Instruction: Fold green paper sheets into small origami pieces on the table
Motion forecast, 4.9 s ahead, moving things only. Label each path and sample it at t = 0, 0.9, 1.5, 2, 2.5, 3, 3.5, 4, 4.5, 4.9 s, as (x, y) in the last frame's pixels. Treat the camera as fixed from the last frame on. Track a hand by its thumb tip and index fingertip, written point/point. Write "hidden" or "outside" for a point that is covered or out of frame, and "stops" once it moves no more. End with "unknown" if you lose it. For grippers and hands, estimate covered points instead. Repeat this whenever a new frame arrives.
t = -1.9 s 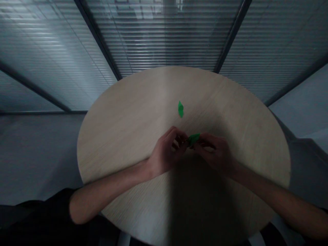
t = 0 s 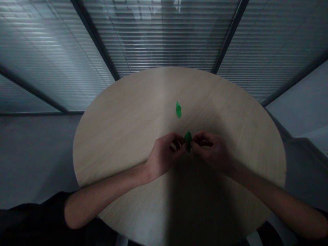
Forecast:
green folded origami paper: (188, 141) (188, 137) (184, 136) (184, 134) (188, 140) (187, 142) (188, 142) (189, 141) (185, 139) (185, 138)
right hand: (190, 143)/(190, 143) (192, 143)/(193, 145) (191, 146)/(188, 143) (193, 146)/(187, 142) (196, 149)/(199, 144) (194, 150)/(193, 148) (196, 149)/(193, 147) (193, 150)/(195, 145) (196, 149)/(195, 147) (190, 144)/(188, 142)

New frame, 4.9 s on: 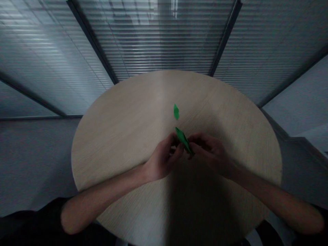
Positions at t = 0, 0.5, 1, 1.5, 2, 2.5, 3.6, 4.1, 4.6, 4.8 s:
green folded origami paper: (183, 139) (184, 137) (186, 140) (174, 128) (181, 135) (181, 138) (182, 134) (185, 141) stops
left hand: (183, 146)/(184, 147) (183, 141)/(181, 144) (185, 144)/(183, 146) (175, 130)/(172, 135) (181, 139)/(178, 142) (174, 130)/(170, 135) (183, 136)/(179, 140) (184, 144)/(182, 147) (186, 147)/(184, 149) (188, 146)/(186, 148)
right hand: (188, 145)/(186, 144) (183, 151)/(184, 147) (186, 149)/(187, 148) (186, 145)/(188, 149) (186, 145)/(188, 149) (185, 147)/(190, 152) (189, 146)/(191, 149) (190, 144)/(189, 144) (190, 147)/(189, 147) (191, 145)/(190, 146)

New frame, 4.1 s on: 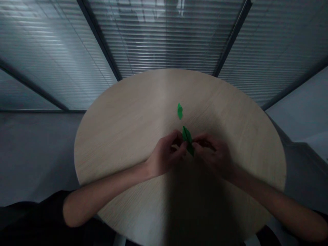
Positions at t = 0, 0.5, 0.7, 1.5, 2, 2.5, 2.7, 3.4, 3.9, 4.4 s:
green folded origami paper: (188, 141) (189, 142) (190, 141) (188, 140) (187, 138) (185, 134) (183, 131) (187, 138) (186, 136) (183, 135)
left hand: (188, 144)/(185, 147) (189, 147)/(187, 148) (191, 146)/(189, 148) (190, 146)/(187, 150) (191, 145)/(190, 148) (187, 137)/(187, 141) (184, 132)/(184, 137) (188, 142)/(186, 146) (187, 140)/(185, 144) (186, 139)/(183, 144)
right hand: (194, 144)/(192, 144) (193, 147)/(192, 147) (194, 145)/(193, 146) (193, 150)/(191, 150) (194, 150)/(189, 146) (200, 147)/(193, 143) (202, 140)/(204, 137) (189, 148)/(190, 150) (187, 146)/(189, 151) (188, 146)/(187, 150)

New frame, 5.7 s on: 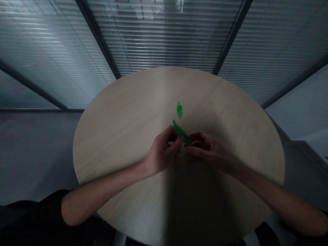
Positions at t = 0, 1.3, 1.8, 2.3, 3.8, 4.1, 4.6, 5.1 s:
green folded origami paper: (182, 133) (190, 143) (190, 144) (189, 148) (193, 138) (194, 138) (193, 139) (192, 140)
left hand: (185, 137)/(183, 141) (192, 148)/(192, 152) (190, 144)/(187, 153) (189, 140)/(183, 148) (196, 151)/(193, 160) (198, 156)/(192, 163) (199, 158)/(195, 164) (192, 142)/(188, 146)
right hand: (187, 148)/(186, 142) (191, 144)/(190, 145) (189, 146)/(189, 149) (187, 151)/(186, 156) (193, 141)/(194, 147) (192, 140)/(193, 147) (192, 142)/(194, 148) (190, 143)/(191, 149)

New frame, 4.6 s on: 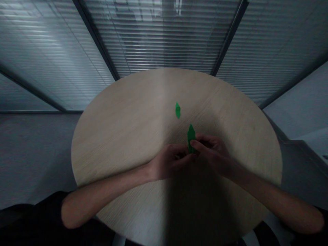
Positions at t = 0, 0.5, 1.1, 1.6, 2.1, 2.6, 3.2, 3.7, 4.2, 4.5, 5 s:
green folded origami paper: (191, 139) (190, 141) (188, 141) (187, 141) (184, 136) (182, 129) (183, 131) (182, 131) (183, 132) stops
left hand: (197, 158)/(193, 165) (191, 143)/(186, 146) (188, 140)/(183, 144) (189, 141)/(183, 144) (185, 137)/(181, 140) (184, 131)/(180, 133) (185, 134)/(181, 136) (185, 132)/(180, 134) (184, 132)/(182, 132) (184, 133)/(179, 134) (184, 135)/(178, 131)
right hand: (190, 142)/(192, 149) (188, 144)/(189, 149) (186, 145)/(186, 148) (186, 144)/(186, 148) (185, 140)/(184, 143) (181, 134)/(181, 138) (182, 136)/(184, 141) stops

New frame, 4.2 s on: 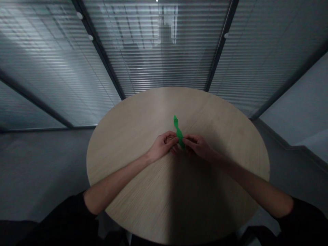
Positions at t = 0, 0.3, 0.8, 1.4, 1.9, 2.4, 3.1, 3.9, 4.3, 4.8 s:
left hand: (181, 139)/(179, 139) (181, 139)/(178, 140) (181, 141)/(176, 138) (178, 142)/(182, 143) (176, 149)/(181, 146) (178, 148)/(181, 144) (178, 150)/(181, 144) (183, 139)/(181, 143) stops

